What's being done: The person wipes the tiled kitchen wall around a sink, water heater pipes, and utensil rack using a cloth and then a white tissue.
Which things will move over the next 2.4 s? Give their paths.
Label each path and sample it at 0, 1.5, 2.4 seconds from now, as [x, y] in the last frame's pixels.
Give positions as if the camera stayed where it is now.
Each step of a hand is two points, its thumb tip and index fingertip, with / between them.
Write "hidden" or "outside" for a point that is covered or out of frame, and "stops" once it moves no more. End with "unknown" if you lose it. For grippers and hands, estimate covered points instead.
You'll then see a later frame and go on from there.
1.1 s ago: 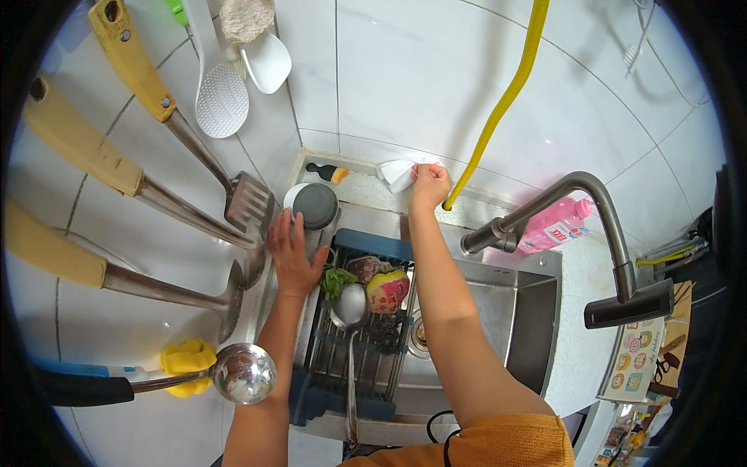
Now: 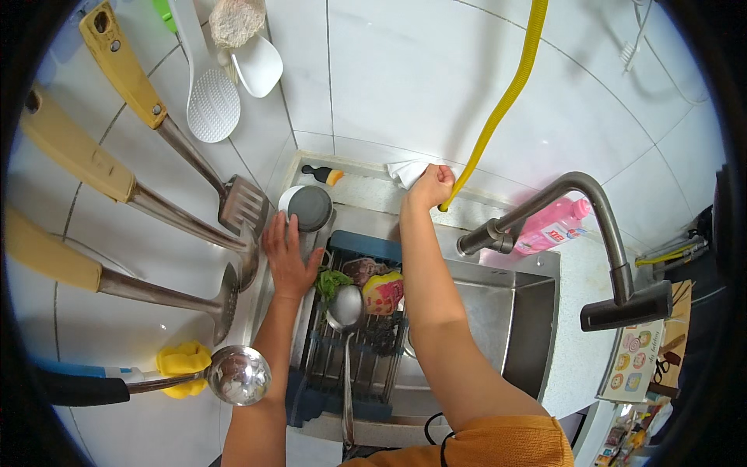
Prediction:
white tissue: [409, 174] [393, 174] [389, 166]
right hand: [434, 161]/[440, 164] [418, 166]/[422, 167] [416, 154]/[420, 154]

